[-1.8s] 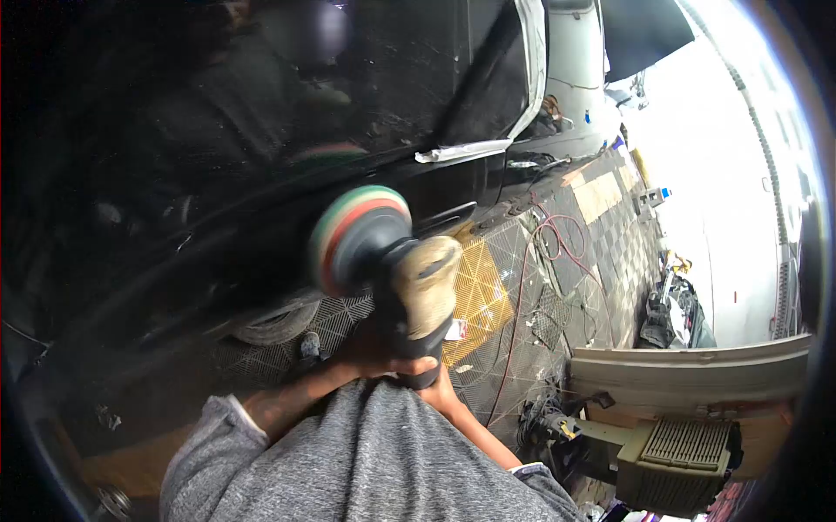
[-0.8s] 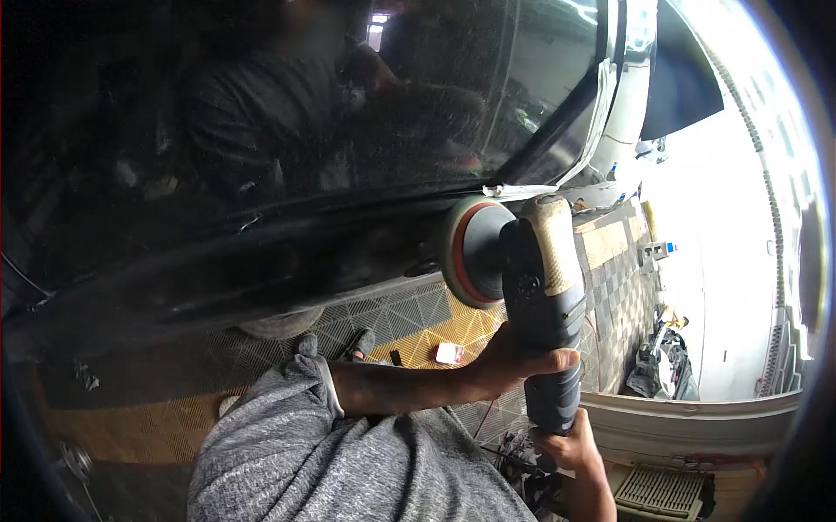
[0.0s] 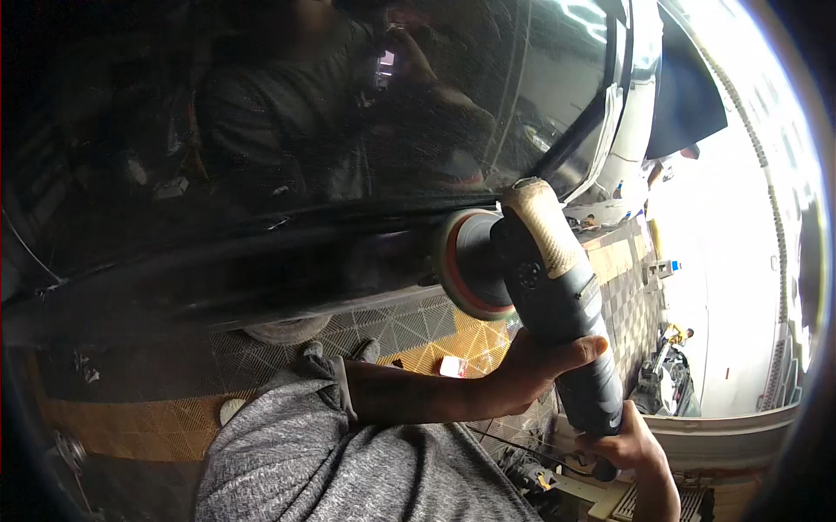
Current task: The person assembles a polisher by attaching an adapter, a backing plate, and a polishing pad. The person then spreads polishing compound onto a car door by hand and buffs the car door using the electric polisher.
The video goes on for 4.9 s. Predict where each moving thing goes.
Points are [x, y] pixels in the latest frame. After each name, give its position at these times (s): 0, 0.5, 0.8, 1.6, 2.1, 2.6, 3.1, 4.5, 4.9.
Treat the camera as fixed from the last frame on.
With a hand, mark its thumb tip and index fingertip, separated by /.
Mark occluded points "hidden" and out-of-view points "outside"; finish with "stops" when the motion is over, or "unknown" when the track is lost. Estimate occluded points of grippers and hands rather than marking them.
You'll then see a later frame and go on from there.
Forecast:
electric polisher with green pad: [533, 287] [439, 305] [415, 315] [464, 315] [518, 299] [439, 327] [511, 299] stops
left hand: [596, 346]/[595, 325] [524, 385]/[519, 339] [501, 394]/[496, 350] [528, 388]/[529, 348] [573, 362]/[567, 337] [510, 397]/[516, 345] [548, 367]/[545, 336] [560, 366]/[556, 337] [563, 366]/[557, 331]
right hand: [580, 443]/[586, 429] [540, 459]/[551, 440] [524, 463]/[536, 446] [525, 445]/[533, 433] [551, 430]/[556, 421] [504, 424]/[508, 406] [513, 403]/[515, 398] [530, 418]/[534, 409] [531, 424]/[537, 419]

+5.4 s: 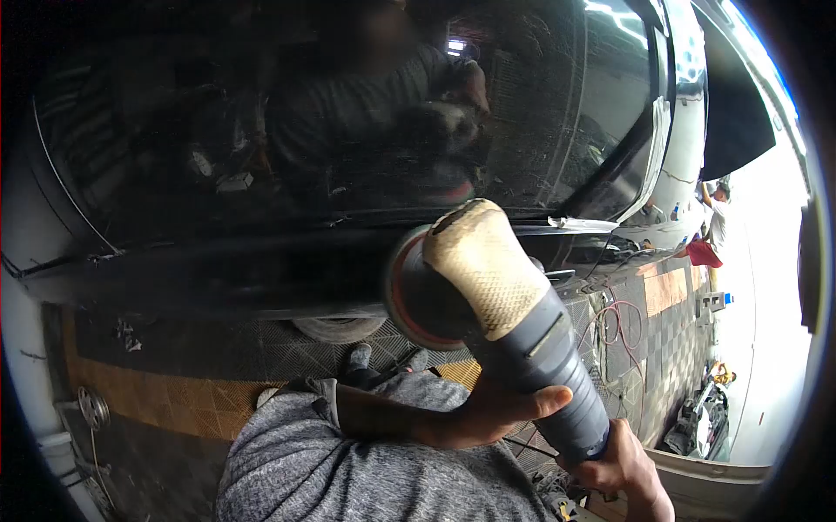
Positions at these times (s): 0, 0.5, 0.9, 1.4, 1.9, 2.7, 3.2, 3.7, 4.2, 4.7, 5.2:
electric polisher with green pad: [496, 313] [463, 324] [461, 312] [512, 310] [456, 306] [399, 306] [395, 316] [406, 317] [434, 317] [443, 315] [472, 317]
left hand: [563, 394]/[564, 350] [508, 415]/[524, 373] [487, 402]/[496, 365] [539, 393]/[548, 348] [452, 406]/[476, 349] [407, 398]/[433, 360] [416, 399]/[445, 357] [425, 398]/[454, 363] [442, 392]/[457, 361] [455, 390]/[462, 357] [478, 393]/[484, 357]
right hand: [563, 465]/[589, 443] [504, 464]/[513, 448] [466, 418]/[472, 405] [483, 410]/[489, 397] [413, 399]/[419, 387] [384, 399]/[393, 389] [398, 392]/[406, 376] [396, 392]/[403, 378] [407, 394]/[412, 382] [411, 393]/[417, 378] [430, 394]/[431, 376]

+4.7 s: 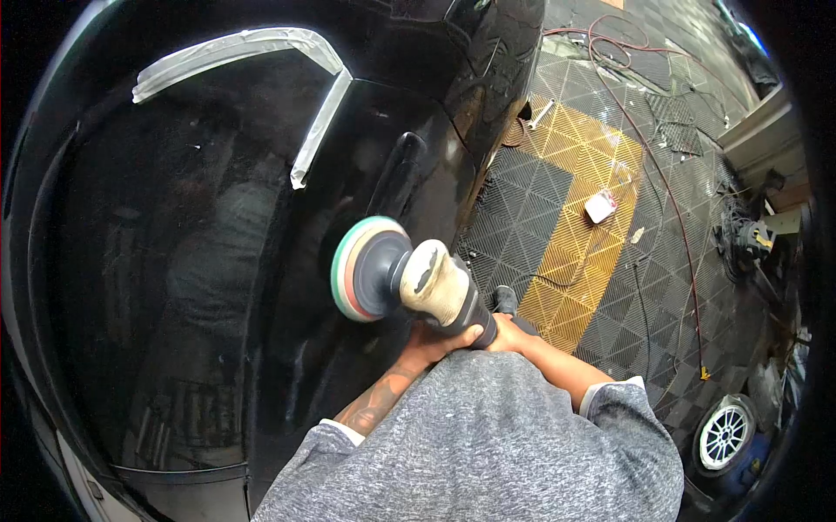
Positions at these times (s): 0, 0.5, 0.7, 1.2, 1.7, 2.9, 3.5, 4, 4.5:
electric polisher with green pad: [413, 281] [424, 259] [418, 272] [438, 245] [434, 243] [377, 321] [428, 269] [397, 293] [380, 332]
left hand: [474, 329]/[456, 293] [487, 316]/[467, 275] [488, 323]/[465, 276] [497, 299]/[479, 268] [498, 297]/[475, 261] [433, 377]/[423, 340] [474, 339]/[465, 300] [457, 352]/[450, 315] [442, 380]/[428, 336]
right hand: [474, 348]/[472, 329] [476, 342]/[472, 321] [478, 342]/[471, 319] [475, 338]/[462, 316] [475, 335]/[463, 310] [436, 383]/[433, 364] [460, 366]/[457, 347] [470, 363]/[471, 349] [454, 376]/[451, 361]

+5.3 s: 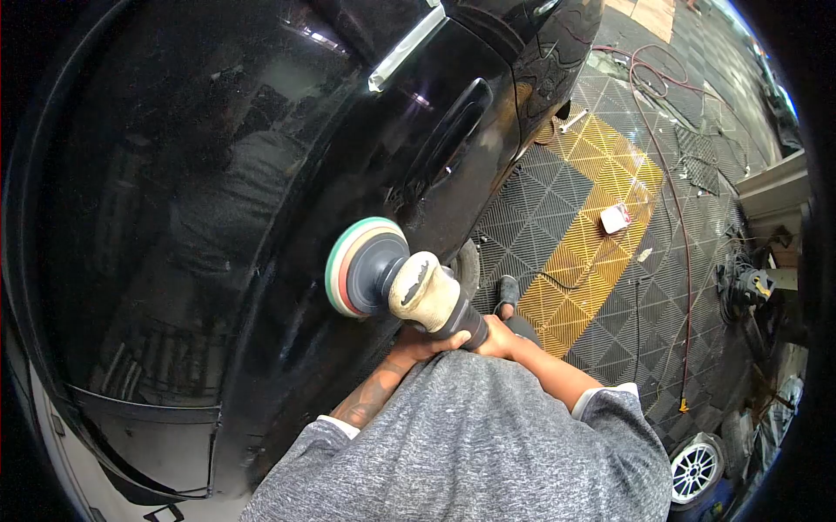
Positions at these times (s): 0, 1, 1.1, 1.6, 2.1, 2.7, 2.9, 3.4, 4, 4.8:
electric polisher with green pad: [405, 284] [396, 264] [386, 265] [332, 329] [365, 286] [365, 291] [383, 260] [367, 277] [347, 326] [408, 281]
left hand: [463, 340]/[456, 297] [397, 252]/[402, 227] [381, 260]/[382, 238] [301, 342]/[298, 326] [338, 288]/[339, 271] [331, 298]/[332, 272] [375, 244]/[378, 228] [345, 276]/[347, 257] [307, 341]/[307, 322] [432, 281]/[438, 267]
right hand: [464, 349]/[463, 334] [482, 325]/[478, 305] [480, 323]/[478, 300] [446, 369]/[435, 344] [463, 348]/[462, 324] [473, 336]/[471, 316] [472, 333]/[472, 312] [465, 339]/[463, 322] [462, 350]/[457, 327] [467, 343]/[467, 330]

